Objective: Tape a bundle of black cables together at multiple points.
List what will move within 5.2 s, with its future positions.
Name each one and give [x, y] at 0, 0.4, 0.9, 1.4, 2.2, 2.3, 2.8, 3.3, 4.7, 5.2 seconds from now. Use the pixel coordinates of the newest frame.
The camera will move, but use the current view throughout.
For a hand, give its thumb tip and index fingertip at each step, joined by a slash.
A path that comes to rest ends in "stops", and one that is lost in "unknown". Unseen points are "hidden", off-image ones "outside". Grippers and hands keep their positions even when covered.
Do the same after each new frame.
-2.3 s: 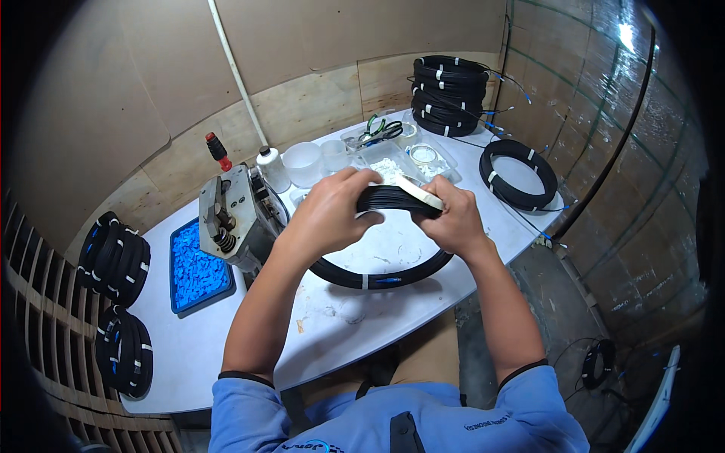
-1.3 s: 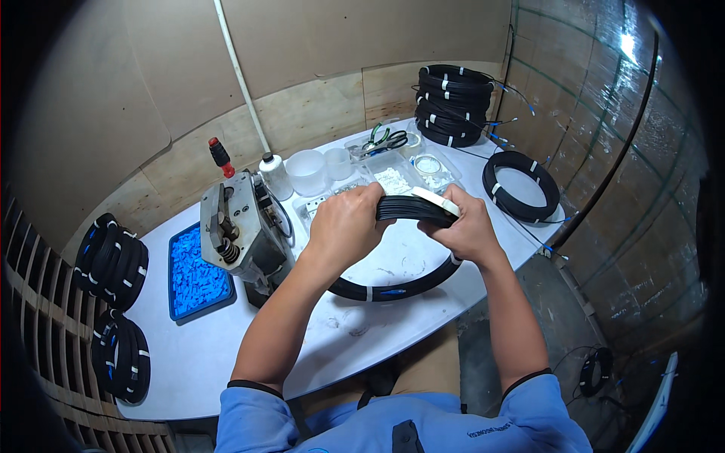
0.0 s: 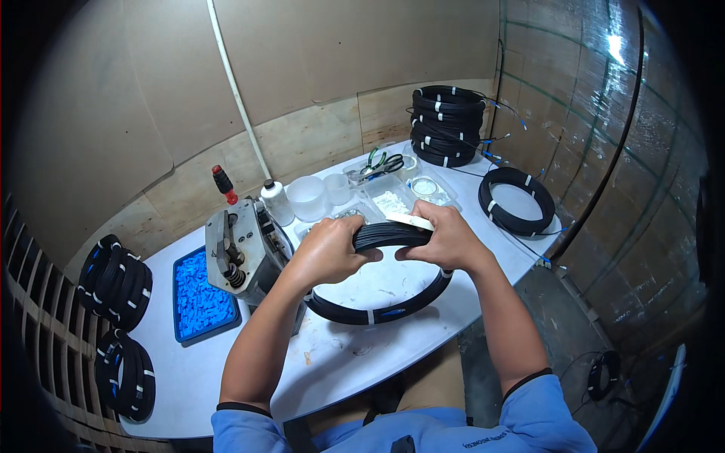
roll of white masking tape: [410, 223] [409, 222] [410, 222] [409, 223] [402, 204] [406, 195] [390, 190] [388, 182] [419, 213] [417, 220]
left hand: [379, 258]/[359, 243] [376, 252]/[361, 237] [367, 246]/[358, 234] [382, 249]/[362, 239] [379, 219]/[369, 202] [381, 218]/[370, 203] [371, 210]/[358, 204] [371, 217]/[365, 213] [389, 245]/[376, 206] [384, 242]/[381, 209]
right hand: [400, 255]/[415, 231] [403, 258]/[418, 234] [403, 257]/[413, 233] [404, 255]/[414, 230] [405, 220]/[405, 214] [400, 218]/[402, 211] [395, 219]/[396, 213] [388, 213]/[388, 201] [390, 202]/[401, 194] [395, 205]/[402, 199]

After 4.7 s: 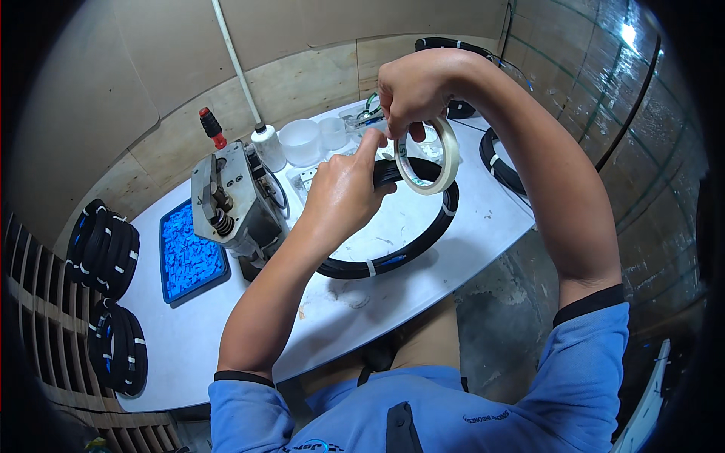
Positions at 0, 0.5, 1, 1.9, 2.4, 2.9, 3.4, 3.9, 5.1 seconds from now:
roll of white masking tape: [426, 154] [424, 160] [428, 165] [402, 211] [399, 233] [380, 231] [380, 246] [408, 230] [412, 249]
left hand: [390, 188]/[378, 145] [386, 185]/[383, 148] [388, 187]/[381, 138] [374, 183]/[379, 163] [367, 188]/[355, 174] [365, 199]/[361, 179] [377, 198]/[366, 185] [377, 195]/[375, 176] [386, 191]/[386, 165]
right hand: [395, 140]/[407, 133] [401, 142]/[408, 138] [399, 145]/[410, 139] [393, 214]/[402, 202] [382, 206]/[380, 205] [375, 199]/[374, 215] [376, 234]/[375, 238] [404, 193]/[390, 196] [405, 218]/[398, 229]

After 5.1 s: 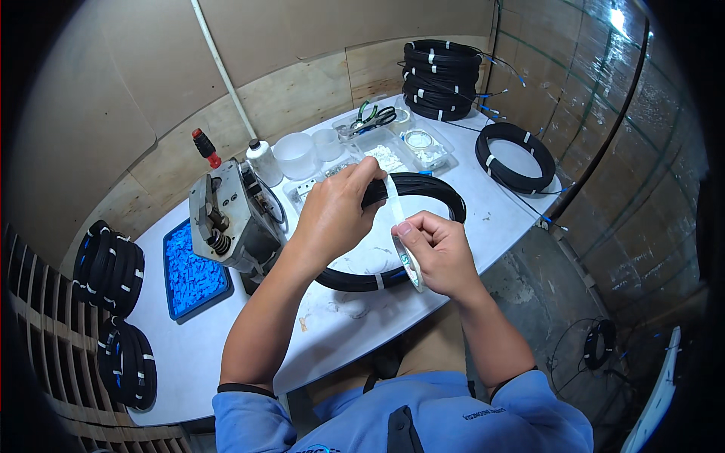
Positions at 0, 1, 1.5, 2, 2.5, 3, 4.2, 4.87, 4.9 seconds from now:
roll of white masking tape: [408, 258] [371, 229] [389, 259] [395, 253] [401, 228] [399, 238] [390, 173] [398, 159] [402, 169]
left hand: [379, 202]/[377, 176] [390, 206]/[371, 187] [404, 223]/[374, 204] [407, 219]/[383, 201] [407, 223]/[384, 201] [405, 221]/[379, 203] [396, 220]/[381, 193] [394, 211]/[374, 189] [389, 211]/[371, 189]
right hand: [398, 229]/[392, 239] [401, 239]/[410, 211] [408, 212]/[402, 188] [410, 211]/[405, 180] [418, 221]/[404, 189] [411, 215]/[405, 188] [382, 169]/[378, 161] [400, 196]/[395, 135] [399, 214]/[396, 150]

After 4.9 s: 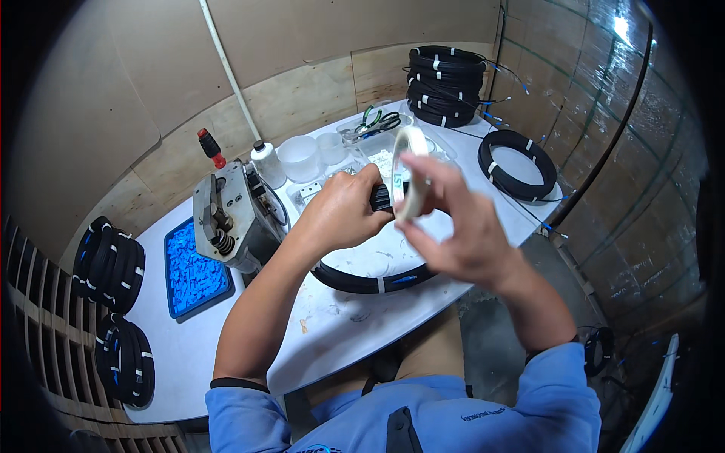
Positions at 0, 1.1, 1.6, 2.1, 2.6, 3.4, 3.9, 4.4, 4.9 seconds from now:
black cable coil: [384, 239] [396, 239] [393, 240] [404, 243] [385, 240] [394, 241] stops
roll of white masking tape: [409, 174] [425, 258] [433, 265] [447, 204] [427, 270] [414, 276] [407, 276] [403, 269] [406, 269]
left hand: [393, 215]/[375, 193] [399, 213]/[386, 194] [399, 213]/[385, 193] [405, 212]/[394, 197] [389, 216]/[375, 198] [393, 216]/[381, 204] [386, 217]/[376, 206] [391, 213]/[374, 201] [387, 211]/[371, 201]
right hand: [404, 219]/[404, 155] [419, 211]/[413, 233] [421, 221]/[420, 225] [440, 145]/[427, 158] [422, 208]/[414, 220] [415, 223]/[409, 235] [404, 231]/[398, 242] stops

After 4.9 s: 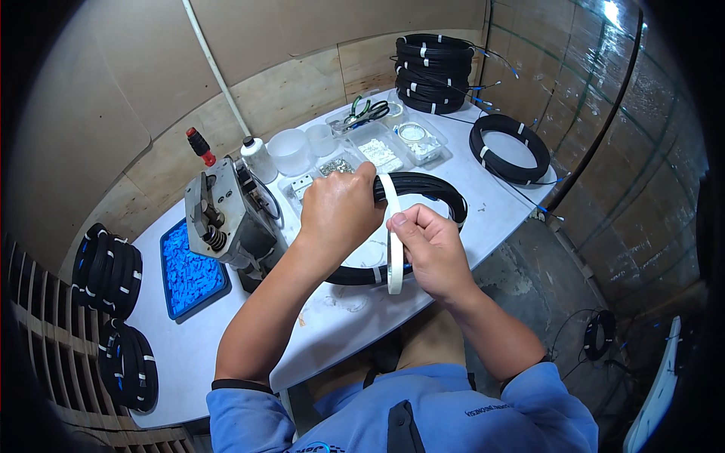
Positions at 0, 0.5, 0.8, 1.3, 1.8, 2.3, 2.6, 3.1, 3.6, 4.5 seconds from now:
black cable coil: [387, 229] [386, 227] [381, 226] [379, 227] [376, 225] [379, 223] [379, 224] [371, 223] [380, 224] [381, 226]
roll of white masking tape: [395, 256] [393, 249] [390, 233] [391, 226] [399, 221] [411, 185] [413, 202] [436, 112] [417, 127] [412, 134]
left hand: [374, 199]/[358, 190] [371, 198]/[361, 187] [369, 194]/[358, 187] [364, 196]/[358, 186] [391, 193]/[358, 183] [401, 196]/[376, 170] [401, 198]/[371, 173] [373, 195]/[353, 173] [361, 201]/[353, 183] [338, 210]/[327, 207]
right hand: [393, 215]/[386, 230] [390, 198]/[386, 224] [383, 194]/[384, 213] [381, 193]/[380, 210] [391, 244]/[398, 237] [402, 228]/[448, 139] [423, 191]/[420, 149] [436, 141]/[439, 120] [400, 145]/[391, 137] [413, 198]/[410, 181]

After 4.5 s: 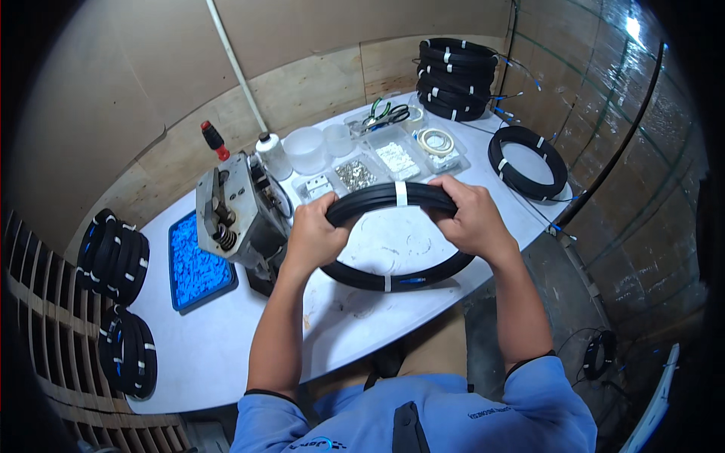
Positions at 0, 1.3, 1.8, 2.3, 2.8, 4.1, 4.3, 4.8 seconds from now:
black cable coil: [397, 236] [377, 218] [377, 216] [378, 215] [382, 214] [373, 221] [375, 222] [394, 201]
left hand: [354, 216]/[343, 212] [351, 189]/[341, 183] [342, 210]/[332, 198] [339, 200]/[329, 195] [327, 227]/[321, 220] [329, 203]/[318, 201] [329, 203]/[318, 202] [339, 207]/[326, 197]
right hand: [432, 210]/[430, 192] [428, 217]/[436, 177] [423, 197]/[427, 185] [423, 196]/[429, 188] [432, 197]/[439, 192] [416, 211]/[420, 198] [416, 212]/[420, 196] [444, 220]/[452, 214]

